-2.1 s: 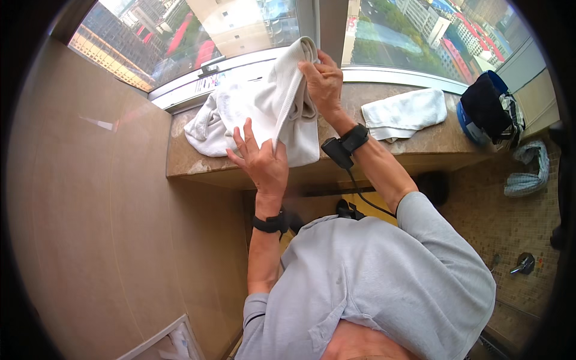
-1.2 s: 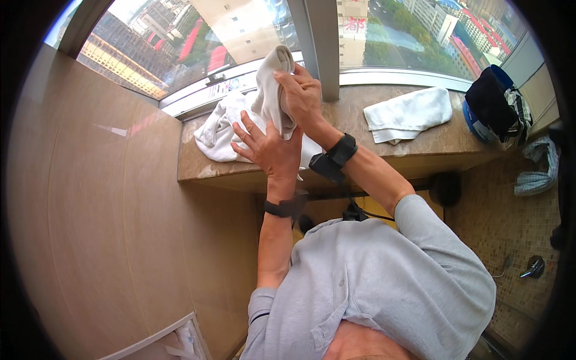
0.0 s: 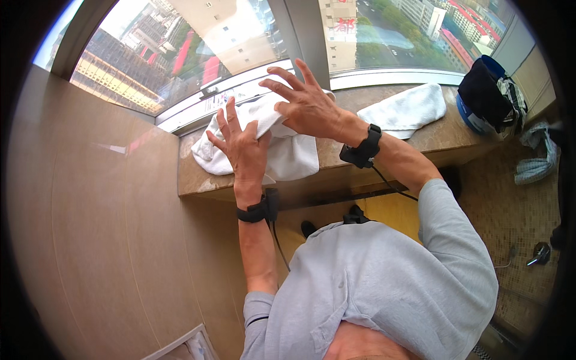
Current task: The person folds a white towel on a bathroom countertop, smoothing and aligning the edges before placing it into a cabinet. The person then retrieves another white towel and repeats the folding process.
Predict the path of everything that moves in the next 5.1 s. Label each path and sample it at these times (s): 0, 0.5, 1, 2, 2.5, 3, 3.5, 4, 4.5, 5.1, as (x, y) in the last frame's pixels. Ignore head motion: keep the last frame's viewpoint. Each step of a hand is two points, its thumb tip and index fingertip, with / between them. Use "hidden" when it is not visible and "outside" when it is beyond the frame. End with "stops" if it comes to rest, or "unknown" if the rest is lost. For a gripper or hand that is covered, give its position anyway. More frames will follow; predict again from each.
large white towel: (275, 133) (267, 132) (273, 142) (276, 145) (263, 89) (309, 77) (337, 75) (241, 82) (289, 140) (289, 134)
left hand: (266, 133)/(258, 126) (224, 118)/(220, 135) (241, 113)/(242, 137) (256, 110)/(265, 121) (244, 128)/(236, 122) (281, 122)/(261, 104) (323, 116)/(306, 99) (164, 106)/(159, 108) (260, 182)/(260, 170) (259, 187)/(244, 164)
right hand: (281, 114)/(286, 112) (258, 79)/(276, 81) (264, 109)/(282, 108) (282, 126)/(291, 117) outside unknown

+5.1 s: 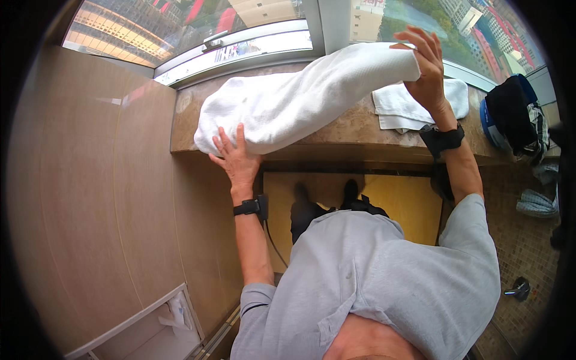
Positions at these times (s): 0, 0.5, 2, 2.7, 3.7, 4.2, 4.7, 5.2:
large white towel: (292, 101) (229, 62) (256, 92) (269, 102) (272, 100) (270, 96) (260, 97) (261, 101)
left hand: (254, 151)/(241, 126) (147, 87)/(141, 89) (196, 122)/(195, 118) (232, 132)/(218, 103) (233, 137)/(232, 109) (220, 137)/(218, 115) (217, 143)/(213, 120) (203, 142)/(200, 119)
right hand: (388, 61)/(389, 48) outside (344, 75)/(343, 65) (370, 117)/(358, 112) (317, 131)/(315, 102) (255, 119)/(251, 110) (252, 130)/(247, 114) (230, 137)/(228, 119)

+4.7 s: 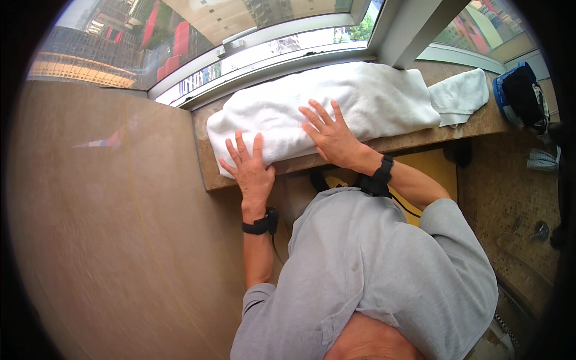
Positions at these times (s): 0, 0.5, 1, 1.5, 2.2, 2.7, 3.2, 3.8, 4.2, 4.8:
large white towel: (315, 103) (314, 108) (305, 101) (304, 107) (320, 114) (331, 120) (338, 113) (337, 128) (338, 128) (333, 126)
left hand: (266, 165)/(258, 138) (244, 166)/(236, 139) (218, 143)/(215, 131) (247, 142)/(231, 132) (284, 153)/(259, 119) (303, 159)/(281, 117) (307, 124)/(295, 93) (318, 111)/(308, 89) (318, 111)/(311, 84) (319, 110)/(331, 69)
right hand: (315, 143)/(305, 125) (282, 155)/(277, 133) (271, 131)/(263, 120) (304, 139)/(308, 116) (356, 119)/(368, 94) (357, 146)/(359, 114) (357, 153)/(359, 132) (340, 158)/(354, 160) (339, 155)/(362, 154) (346, 153)/(352, 152)

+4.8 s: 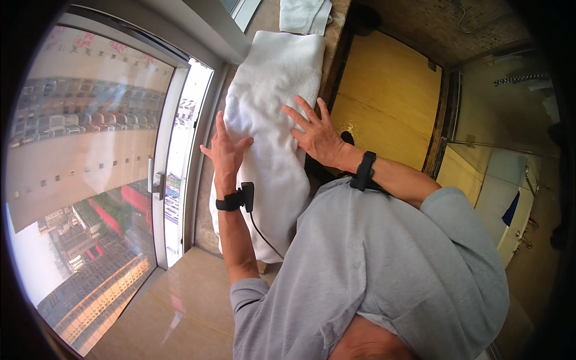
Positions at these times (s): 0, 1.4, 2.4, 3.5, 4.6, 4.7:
large white towel: (270, 139) (237, 121) (261, 132) (208, 156) (260, 151) (259, 150)
left hand: (250, 143)/(219, 113) (182, 135)/(129, 150) (299, 191)/(267, 199) (216, 235)/(182, 262) (301, 197)/(290, 183) (298, 197)/(287, 183)
right hand: (301, 142)/(303, 136) (270, 87)/(251, 81) (305, 118)/(310, 118) (230, 106)/(224, 113) (318, 138)/(310, 139) (312, 136)/(306, 136)

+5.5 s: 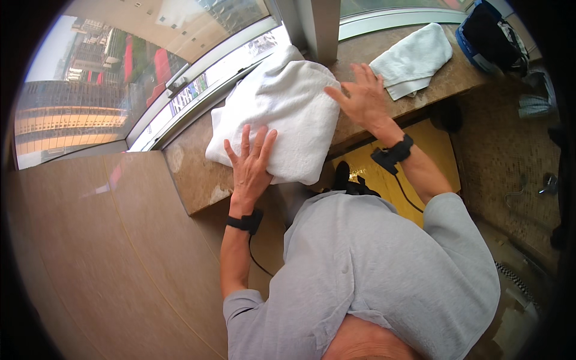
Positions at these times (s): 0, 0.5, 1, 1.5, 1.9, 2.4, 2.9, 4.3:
large white towel: (279, 117) (256, 139) (263, 122) (266, 116) (264, 118) (262, 118) (257, 125) (264, 116)
left hand: (266, 164)/(274, 133) (262, 171)/(259, 153) (277, 184)/(256, 152) (234, 152)/(232, 126) (214, 135)/(215, 115) (231, 124)/(233, 113) (234, 141)/(226, 134) (233, 121)/(233, 120)
right hand: (333, 94)/(342, 86) (268, 104)/(276, 92) (317, 153)/(305, 124) (308, 101)/(305, 88) (304, 103)/(296, 95) (280, 113)/(268, 89) (254, 80)/(257, 76) (262, 76)/(263, 72)

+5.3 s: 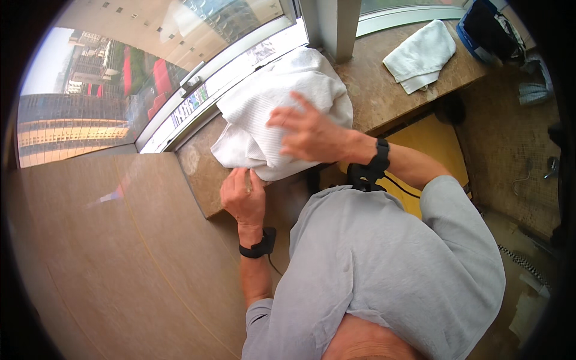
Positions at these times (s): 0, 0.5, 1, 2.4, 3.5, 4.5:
large white towel: (279, 110) (287, 109) (283, 110) (280, 124) (349, 218) (380, 132)
left hand: (255, 171)/(248, 167) (268, 148)/(270, 139) (285, 166)/(280, 151) (286, 171)/(289, 157) (327, 262)/(313, 266) (350, 140)/(347, 132)
right hand: (288, 150)/(297, 142) (332, 101)/(331, 91) (325, 119)/(336, 112) (332, 87)/(325, 84) (318, 150)/(316, 153) (402, 93)/(402, 87)

